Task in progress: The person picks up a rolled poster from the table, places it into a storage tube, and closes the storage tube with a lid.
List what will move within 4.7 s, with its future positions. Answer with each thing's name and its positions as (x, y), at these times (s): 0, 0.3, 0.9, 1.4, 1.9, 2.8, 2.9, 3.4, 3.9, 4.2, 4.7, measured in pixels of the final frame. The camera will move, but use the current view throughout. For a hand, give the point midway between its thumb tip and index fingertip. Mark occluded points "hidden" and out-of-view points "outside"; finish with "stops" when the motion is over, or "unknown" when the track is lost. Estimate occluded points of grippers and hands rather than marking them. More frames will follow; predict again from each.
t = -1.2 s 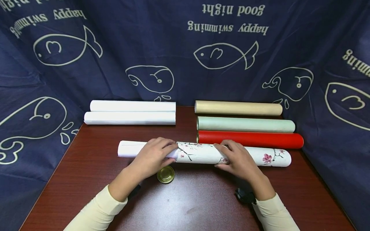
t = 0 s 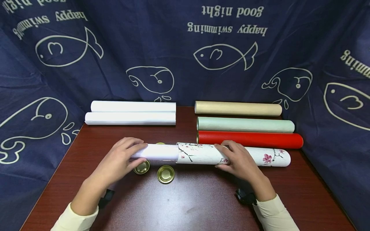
rolled white poster: (159, 153) (162, 155) (169, 155) (167, 155) hidden hidden hidden hidden hidden hidden hidden
gold metal lid: (166, 175) (166, 175) (166, 175) (166, 175) (166, 175) (166, 175) (166, 175) (167, 175) (163, 176) (162, 168) (170, 159)
left hand: (150, 153) (162, 156) (179, 158) (163, 156) (180, 163) (174, 170) (174, 173) (175, 179) (171, 179) (170, 170) (176, 161)

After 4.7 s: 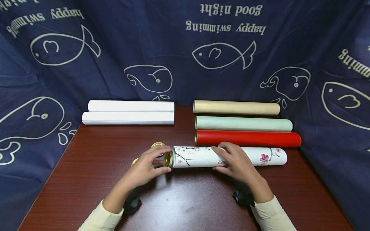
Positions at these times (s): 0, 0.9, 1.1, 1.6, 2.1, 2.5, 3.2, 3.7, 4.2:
white floral storage tube: (230, 157) (229, 158) (229, 158) (243, 157) (253, 153) stops
gold metal lid: (168, 158) (173, 159) (174, 160) (189, 156) (198, 152) stops
left hand: (175, 161) (180, 162) (182, 162) (171, 156) (151, 147) (149, 145) (143, 131) (143, 118) (144, 117)
right hand: (216, 159) (216, 160) (216, 160) (227, 157) (236, 153) (236, 152) (242, 129) (238, 121) (232, 123)

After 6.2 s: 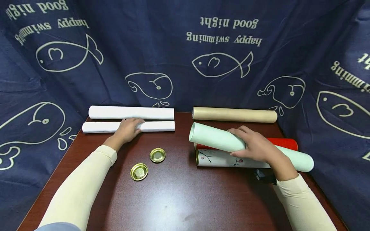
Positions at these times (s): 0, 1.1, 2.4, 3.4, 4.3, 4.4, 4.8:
mint green storage tube: (250, 147) (242, 154) (237, 158) (233, 160) (232, 160) stops
rolled white poster: (128, 127) (128, 138) (136, 150) (145, 156) (146, 156) (148, 156) (152, 157)
left hand: (146, 126) (141, 140) (167, 154) (173, 160) (162, 160) (165, 160) (174, 162)
right hand: (233, 144) (230, 152) (222, 159) (218, 161) stops

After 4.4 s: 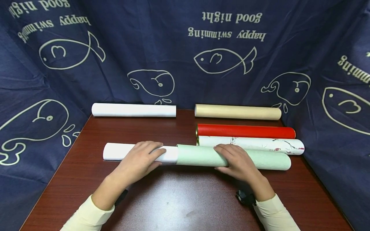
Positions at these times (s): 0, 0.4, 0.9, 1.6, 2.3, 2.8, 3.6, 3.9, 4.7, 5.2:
rolled white poster: (149, 153) (154, 155) (155, 155) (159, 157) (164, 157) (161, 157) hidden hidden hidden hidden
left hand: (167, 157) (175, 160) (169, 159) (163, 160) (170, 160) (155, 159) (177, 162) (179, 162) (166, 153) (168, 155)

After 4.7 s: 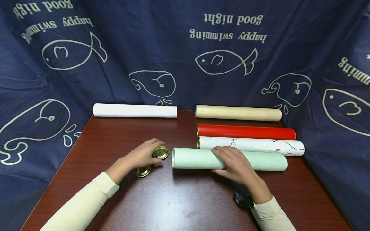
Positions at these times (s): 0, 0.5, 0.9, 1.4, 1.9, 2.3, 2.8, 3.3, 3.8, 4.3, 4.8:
white floral storage tube: (251, 146) (251, 146) (251, 146) (251, 146) (251, 146) (251, 146) (251, 146) (251, 146) (251, 146) (249, 139) (247, 133)
mint green storage tube: (230, 160) (231, 160) (230, 161) (230, 159) (231, 159) (232, 161) (231, 162) (235, 164) (253, 160) (255, 153) (252, 148)
red storage tube: (246, 132) (246, 132) (246, 132) (246, 132) (246, 132) (246, 132) (246, 132) (246, 132) (246, 132) (245, 127) (243, 121)
gold metal lid: (198, 142) (198, 142) (198, 142) (198, 142) (198, 142) (198, 142) (198, 142) (198, 142) (198, 142) (198, 138) (198, 131)
gold metal lid: (160, 153) (162, 154) (161, 152) (170, 155) (173, 157) (174, 158) (174, 161) (177, 163) (196, 157) (199, 151) (199, 147)
left hand: (167, 153) (169, 156) (170, 152) (174, 153) (178, 156) (177, 158) (178, 163) (182, 164) (173, 149) (158, 136) (151, 125)
right hand: (216, 161) (216, 161) (216, 162) (216, 161) (216, 161) (217, 162) (216, 164) (219, 166) (234, 160) (237, 154) (236, 150)

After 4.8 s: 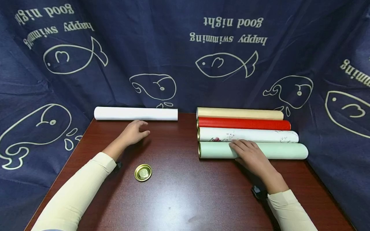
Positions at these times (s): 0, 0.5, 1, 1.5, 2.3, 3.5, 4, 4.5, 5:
beige storage tube: (240, 114) (240, 114) (240, 114) (240, 114) (240, 114) (216, 113) (205, 115) (185, 107) (218, 110)
rolled white poster: (136, 114) (136, 114) (136, 114) (135, 116) (135, 118) (129, 132) (128, 138) (127, 141) (128, 142)
left hand: (151, 128) (150, 121) (148, 118) (151, 119) (151, 121) (146, 134) (146, 140) (146, 146) (148, 146)
right hand: (237, 152) (241, 154) (244, 149) (243, 131) (229, 111) (198, 114) (186, 116) (169, 107) (191, 111)

